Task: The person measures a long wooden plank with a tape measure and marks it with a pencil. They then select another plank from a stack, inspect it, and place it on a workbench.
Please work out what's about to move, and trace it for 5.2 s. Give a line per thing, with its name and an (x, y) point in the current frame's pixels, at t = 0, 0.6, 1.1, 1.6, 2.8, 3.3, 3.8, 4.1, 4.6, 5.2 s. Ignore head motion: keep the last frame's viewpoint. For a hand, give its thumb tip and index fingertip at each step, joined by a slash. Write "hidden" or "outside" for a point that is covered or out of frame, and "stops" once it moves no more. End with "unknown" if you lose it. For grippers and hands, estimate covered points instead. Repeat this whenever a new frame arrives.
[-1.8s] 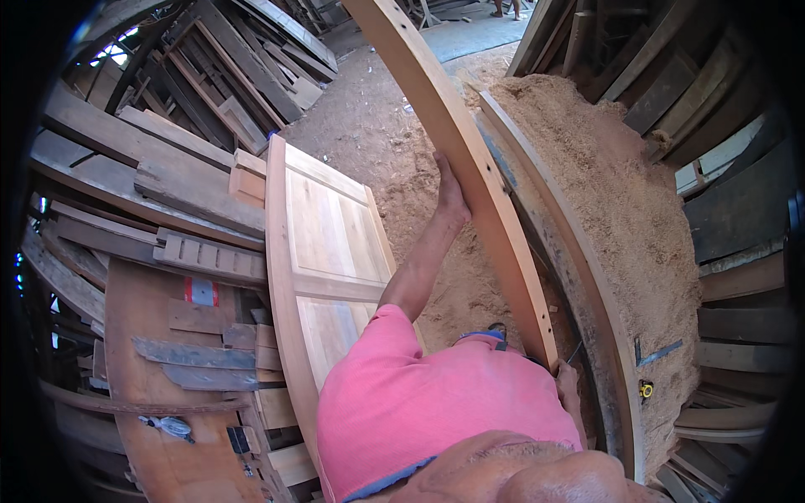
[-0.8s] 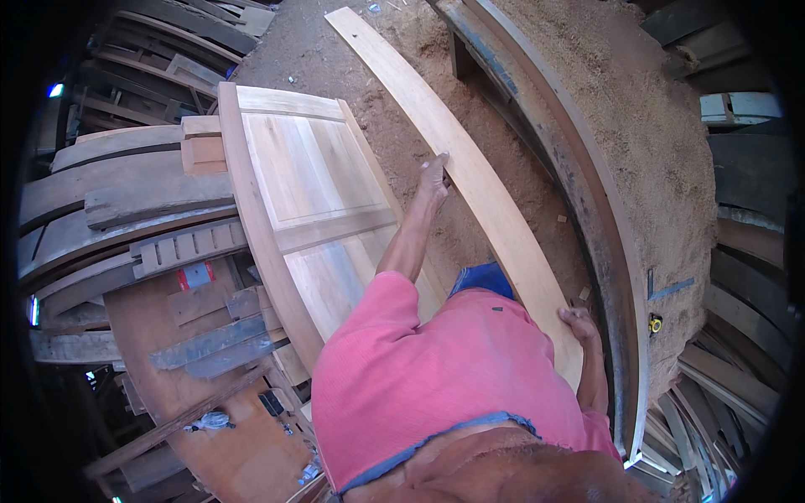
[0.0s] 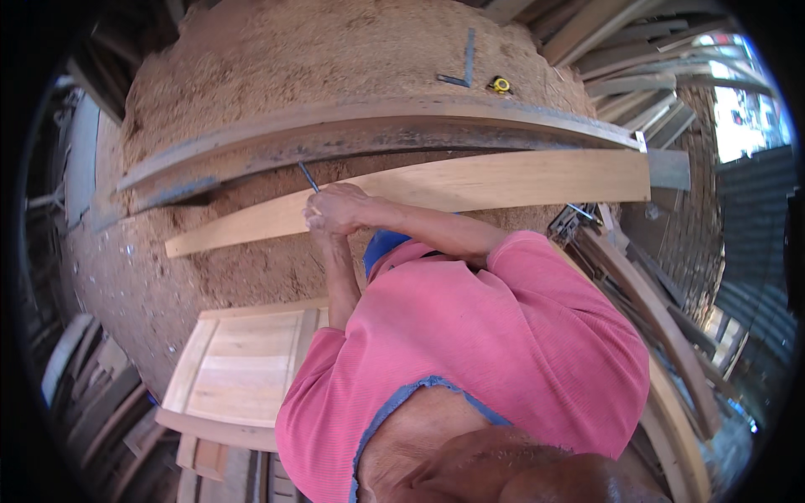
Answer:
long light wooden plank: (396, 191) (405, 159) (409, 170) (549, 257) (561, 296) (514, 307) (557, 321) (562, 328) (515, 298) (529, 337)
blue pencil: (308, 177) hidden hidden (649, 167) (647, 200) (644, 198) (619, 250) (625, 260) (585, 218) (604, 282)
left hand: (306, 207)/(322, 193) (257, 210)/(269, 192) (245, 240)/(260, 211) (534, 288)/(512, 207) (555, 301)/(532, 253) (517, 331)/(512, 288) (534, 335)/(524, 294) (534, 338)/(525, 304) (508, 294)/(483, 261) (492, 337)/(487, 298)
right hand: (314, 225)/(319, 213) (649, 154)/(643, 133) (669, 149)/(664, 117) (646, 226)/(626, 218) (600, 273)/(613, 249) (634, 226)/(628, 205) (598, 289)/(603, 282) (601, 296)/(609, 295) (574, 250)/(577, 265) (588, 314)/(589, 316)

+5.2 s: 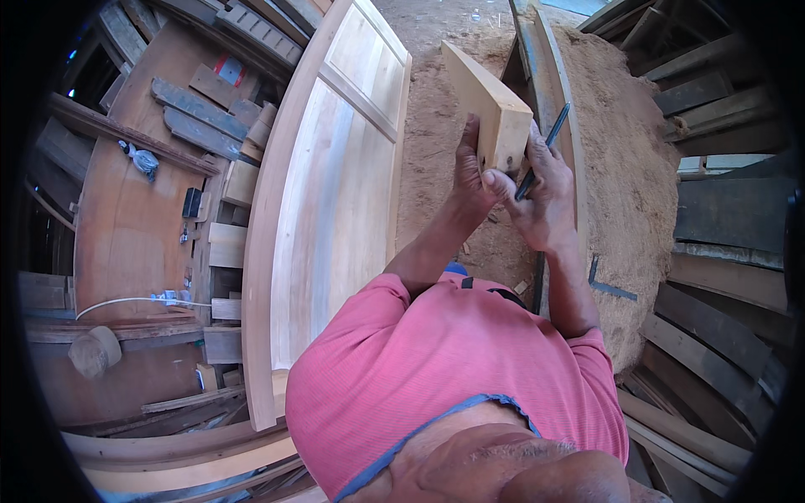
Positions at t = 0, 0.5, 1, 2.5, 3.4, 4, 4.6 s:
long light wooden plank: (488, 103) (489, 102) (483, 121) (455, 163) (502, 113) (508, 103) (507, 103)
blue pencil: (545, 148) (547, 145) (540, 170) (436, 235) (458, 177) (458, 166) (457, 166)
left hand: (462, 117)/(507, 108) (465, 113)/(507, 108) (464, 136)/(501, 141) (449, 245)/(471, 254) (529, 204)/(485, 128) (534, 194)/(491, 112) (535, 194)/(491, 112)
right hand: (483, 180)/(527, 110) (484, 176)/(525, 109) (484, 210)/(517, 142) (466, 243)/(473, 253) (531, 146)/(502, 138) (537, 139)/(507, 131) (535, 142)/(503, 135)

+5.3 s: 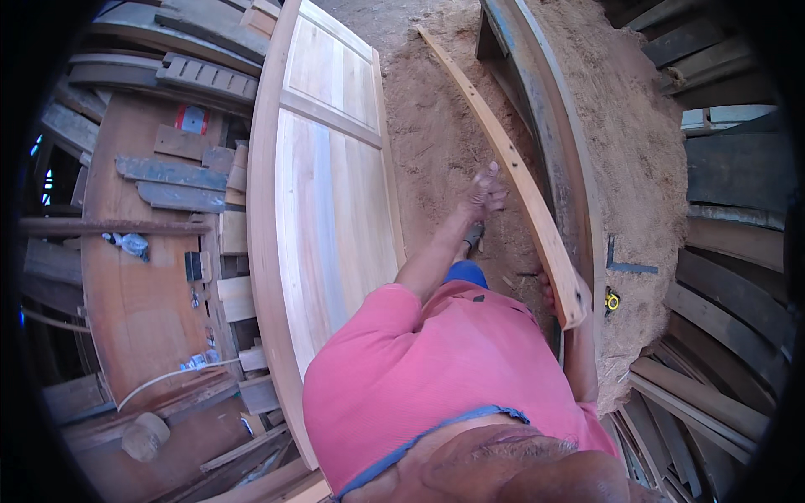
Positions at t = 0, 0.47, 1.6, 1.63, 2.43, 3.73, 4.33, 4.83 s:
long light wooden plank: (513, 163) (505, 177) (493, 101) (492, 98) (489, 102) (524, 166) (543, 178) (548, 197)
blue pencil: hidden hidden (552, 138) (551, 135) hidden (561, 326) (580, 325) (589, 336)
left hand: (492, 164)/(489, 170) (489, 144)/(508, 157) (531, 176)/(532, 181) (530, 175)/(530, 180) (471, 102)/(474, 125) (500, 149)/(525, 161) (525, 170)/(552, 184) (531, 190)/(552, 200)
right hand: (570, 255)/(541, 264) (604, 275)/(579, 266) (525, 141)/(538, 145) (523, 137)/(536, 142) (541, 164)/(546, 185) (546, 316)/(566, 314) (557, 328)/(568, 316) (570, 339)/(576, 328)

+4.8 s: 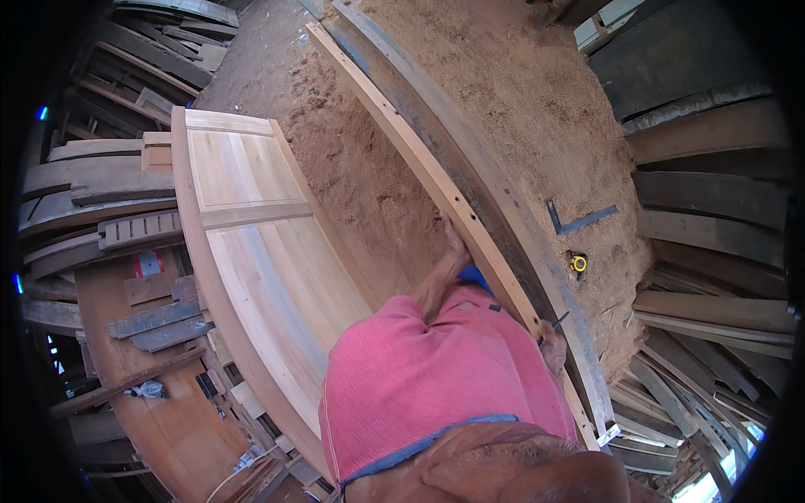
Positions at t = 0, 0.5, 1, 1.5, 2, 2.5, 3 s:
long light wooden plank: (459, 211) (487, 215) (506, 243) (535, 298) (527, 288) (525, 286) (509, 251)
blue pencil: (557, 323) (578, 324) (571, 320) (566, 339) (562, 355) (559, 368) (557, 380)
left hand: (440, 212)/(469, 207) (468, 211)/(497, 206) (494, 209)/(488, 211) (487, 197)/(482, 196) (497, 242)/(486, 239) (505, 267)/(533, 256) (515, 281)/(549, 266)
right hand: (537, 335)/(541, 322) (553, 335)/(562, 323) (546, 333)/(556, 324) (562, 360)/(568, 371) (572, 366)/(561, 365) (570, 367)/(563, 364) (568, 361)/(564, 377)

